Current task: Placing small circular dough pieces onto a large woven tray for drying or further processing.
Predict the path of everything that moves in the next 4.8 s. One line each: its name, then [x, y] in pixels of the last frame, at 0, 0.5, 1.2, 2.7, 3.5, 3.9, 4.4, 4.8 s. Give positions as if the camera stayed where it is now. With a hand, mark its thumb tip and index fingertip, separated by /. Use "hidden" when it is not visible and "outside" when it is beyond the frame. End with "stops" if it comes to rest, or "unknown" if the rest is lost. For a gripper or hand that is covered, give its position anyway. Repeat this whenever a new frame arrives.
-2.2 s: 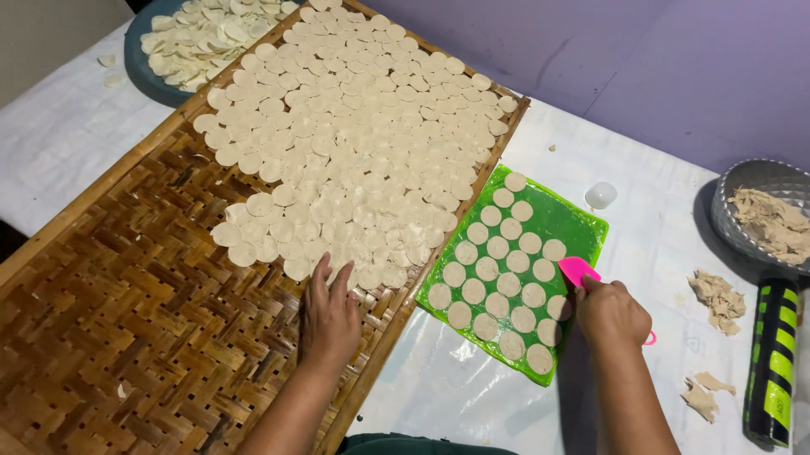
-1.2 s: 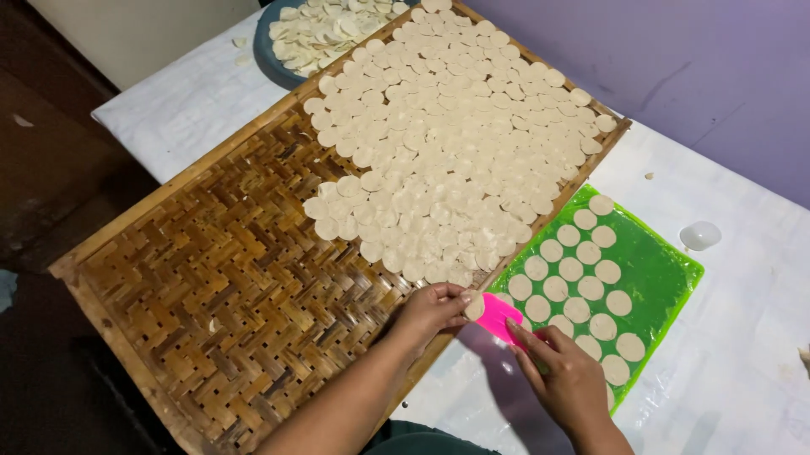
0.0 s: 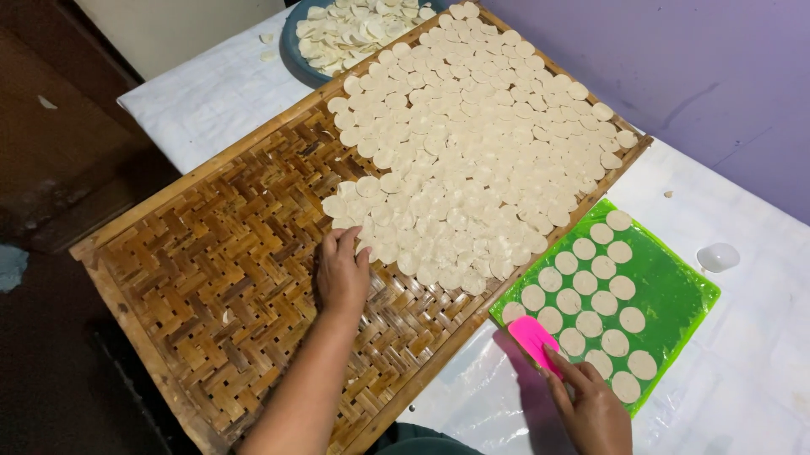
pink spatula: [533, 340] [685, 390] [667, 407] [510, 333] [645, 353] [664, 360] [656, 353] [602, 329]
round dough piece: [642, 365] [642, 365] [642, 365] [401, 284] [396, 274] stops
round dough piece: [632, 320] [632, 320] [632, 320] [632, 320] [632, 320] [632, 320] [632, 320] [593, 314]
left hand: [367, 249]/[358, 232] [362, 250]/[353, 233] [358, 249]/[350, 233] [394, 281]/[395, 276] [410, 288]/[409, 266] [444, 307]/[446, 285] [451, 315]/[454, 296] [462, 311]/[472, 308]
right hand: [549, 378]/[549, 350] [686, 418]/[699, 411] [668, 434]/[675, 423] [525, 370]/[526, 344] [643, 379]/[655, 370] [661, 382]/[670, 373] [654, 374]/[664, 370] [604, 366]/[611, 347]

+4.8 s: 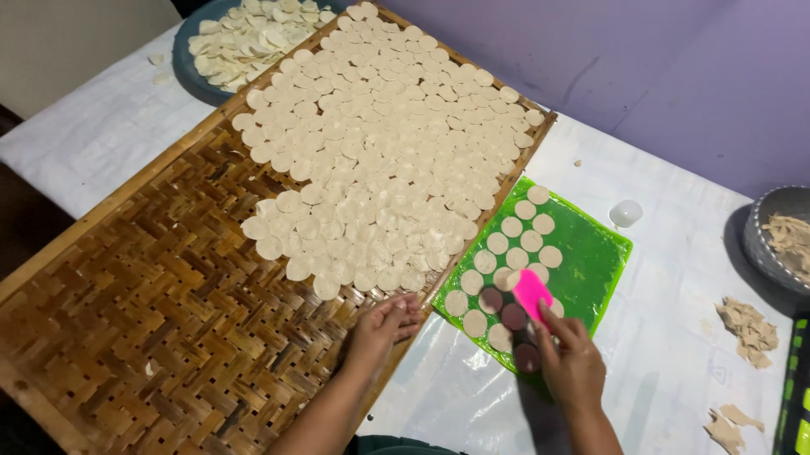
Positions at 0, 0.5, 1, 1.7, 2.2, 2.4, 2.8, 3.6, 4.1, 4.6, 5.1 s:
pink spatula: [530, 292] [465, 307] [449, 320] [451, 321] [453, 322] [455, 322] [540, 287] [571, 275] [481, 285] [431, 300] [462, 309]
round dough piece: [514, 279] [437, 303] [420, 313] [278, 262] stops
round dough piece: [551, 257] [551, 257] [551, 257] [551, 257] [551, 257] [551, 257] [551, 257] [551, 257] [452, 276] [382, 293] [265, 258]
left hand: [402, 303]/[413, 297] [390, 301]/[412, 305] [405, 308]/[405, 300] [277, 269]/[270, 245] [269, 265]/[259, 239] [265, 264]/[253, 238] [294, 273]/[281, 251] [366, 292]/[363, 271] [404, 284]/[423, 290] [383, 291]/[382, 286] [261, 261]/[261, 259]
right hand: [537, 325]/[541, 306] [478, 347]/[476, 320] [464, 352]/[461, 326] [473, 353]/[466, 325] [474, 355]/[469, 327] [475, 356]/[470, 328] [546, 319]/[550, 302] [571, 293]/[577, 285] [500, 317]/[496, 292] [449, 331]/[445, 308] [481, 342]/[477, 317]

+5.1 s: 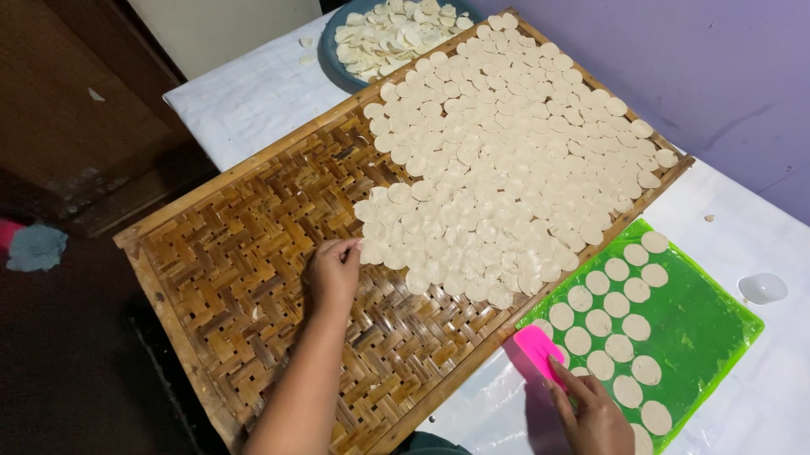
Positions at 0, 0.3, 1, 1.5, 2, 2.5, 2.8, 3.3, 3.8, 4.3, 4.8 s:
pink spatula: [538, 348] [545, 352] [680, 338] [671, 315] [631, 295] [498, 338] [517, 334] [539, 349] [589, 350] [656, 367] [651, 353]
round dough piece: [654, 274] [654, 274] [654, 274] [654, 274] [609, 273] [466, 332] [393, 267] [352, 220] hidden hidden hidden
left hand: [358, 247]/[357, 244] [348, 239]/[347, 236] [455, 320]/[459, 301] [472, 337]/[478, 320] [479, 321]/[488, 313] [468, 320]/[470, 317] [402, 265]/[404, 262] [349, 214]/[349, 214] [344, 218]/[332, 203] [414, 276]/[414, 259] [459, 299]/[462, 282]
right hand: [552, 388]/[552, 361] [558, 394]/[560, 366] [679, 356]/[688, 350] [670, 327]/[676, 327] [628, 328]/[636, 307] [512, 375]/[507, 346] [530, 370]/[531, 344] [554, 389]/[554, 361] [598, 388]/[604, 369] [656, 390]/[663, 382] [647, 381]/[656, 370]

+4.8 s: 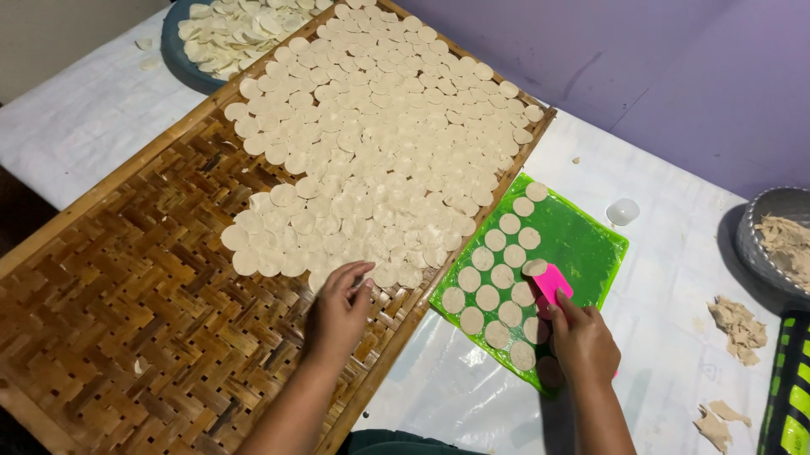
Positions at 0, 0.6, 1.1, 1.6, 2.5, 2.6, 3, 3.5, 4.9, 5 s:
pink spatula: [552, 283] [440, 310] [456, 305] [472, 306] [541, 277] [551, 270] [541, 256] [535, 250] [419, 330] [424, 329]
round dough piece: [535, 268] [410, 305] [289, 257] [223, 215] [219, 223] stops
round dough piece: [529, 238] [529, 238] [529, 238] [529, 238] [529, 238] [529, 238] [529, 238] [520, 238] [308, 285] [307, 284]
left hand: [371, 283]/[371, 265] [410, 294]/[414, 294] [292, 256]/[291, 252] [218, 210]/[217, 208] [275, 250]/[257, 226] [313, 269]/[301, 247] [413, 351]/[416, 326] [405, 365]/[407, 342] [313, 286]/[310, 275] [309, 285]/[305, 274]
right hand: [553, 308]/[559, 297] [459, 343]/[449, 316] [477, 338]/[470, 312] [493, 342]/[490, 317] [544, 302]/[551, 289] [552, 288]/[559, 279] [543, 266]/[551, 267] [535, 276]/[540, 262] [442, 360]/[436, 334] [446, 361]/[440, 335]

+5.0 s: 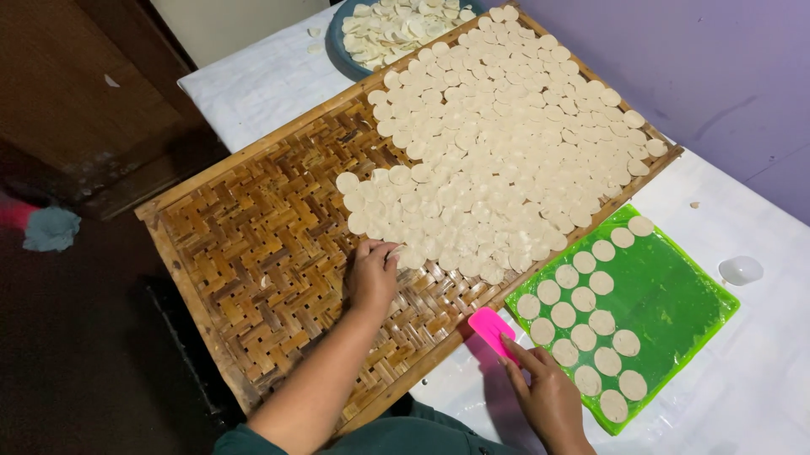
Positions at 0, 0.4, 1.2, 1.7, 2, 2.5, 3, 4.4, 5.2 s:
pink spatula: [491, 329] [510, 327] [626, 312] [609, 295] [510, 312] [490, 309] [492, 317] [642, 263] [489, 299]
round dough piece: [601, 283] [601, 283] [601, 283] [594, 277] [485, 302] [431, 287] [385, 255] stops
round dough piece: [621, 238] [621, 238] [621, 238] [621, 238] [621, 238] [621, 238] [621, 238] [621, 238] [461, 291]
left hand: [396, 259]/[395, 248] [395, 257]/[387, 238] [440, 302]/[439, 276] [454, 308]/[457, 292] [461, 286]/[477, 292] [429, 285]/[430, 281] [379, 249]/[379, 243] [424, 285]/[427, 263] [439, 283]/[452, 284]
right hand: [506, 366]/[506, 339] [522, 363]/[525, 338] [623, 330]/[627, 323] [604, 323]/[613, 308] [529, 348]/[527, 324] [499, 343]/[500, 322] [504, 351]/[505, 328] [639, 276]/[653, 284] [506, 331]/[500, 307]

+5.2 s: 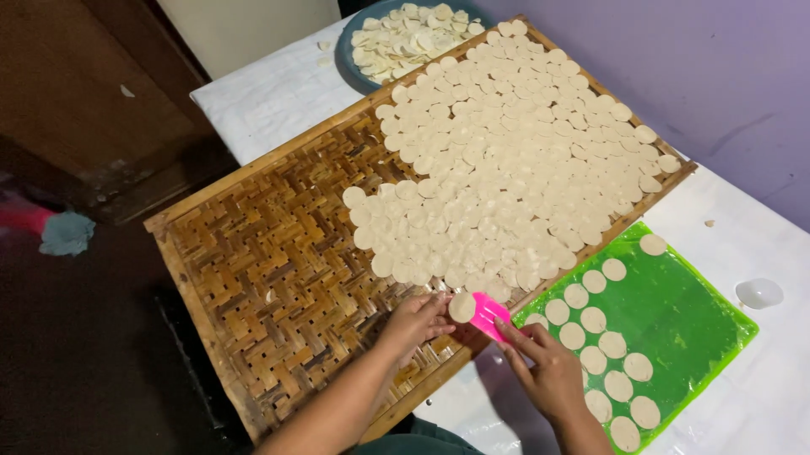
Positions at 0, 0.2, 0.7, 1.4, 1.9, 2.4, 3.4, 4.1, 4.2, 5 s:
pink spatula: [490, 315] [470, 323] [499, 317] [550, 310] [654, 274] [660, 261] [458, 324] [482, 329] [483, 329] [630, 306]
round dough piece: [462, 307] [444, 316] [382, 275] [364, 251] [361, 257] stops
round dough piece: [653, 245] [653, 245] [653, 245] [653, 245] [653, 245] [653, 243] [432, 313] [342, 248] stops
left hand: [440, 297]/[453, 298] [441, 307]/[444, 303] [379, 272]/[381, 265] [357, 245]/[353, 231] [408, 290]/[410, 272] [420, 303]/[424, 284] [428, 307]/[428, 305] [334, 243]/[332, 242] [334, 244]/[333, 241] [398, 299]/[395, 277]
right hand: [507, 348]/[501, 323] [485, 355]/[479, 328] [510, 351]/[516, 334] [555, 342]/[562, 324] [659, 283]/[673, 292] [658, 273]/[669, 278] [469, 355]/[466, 333] [497, 364]/[494, 338] [498, 365]/[495, 338] [628, 321]/[634, 313]

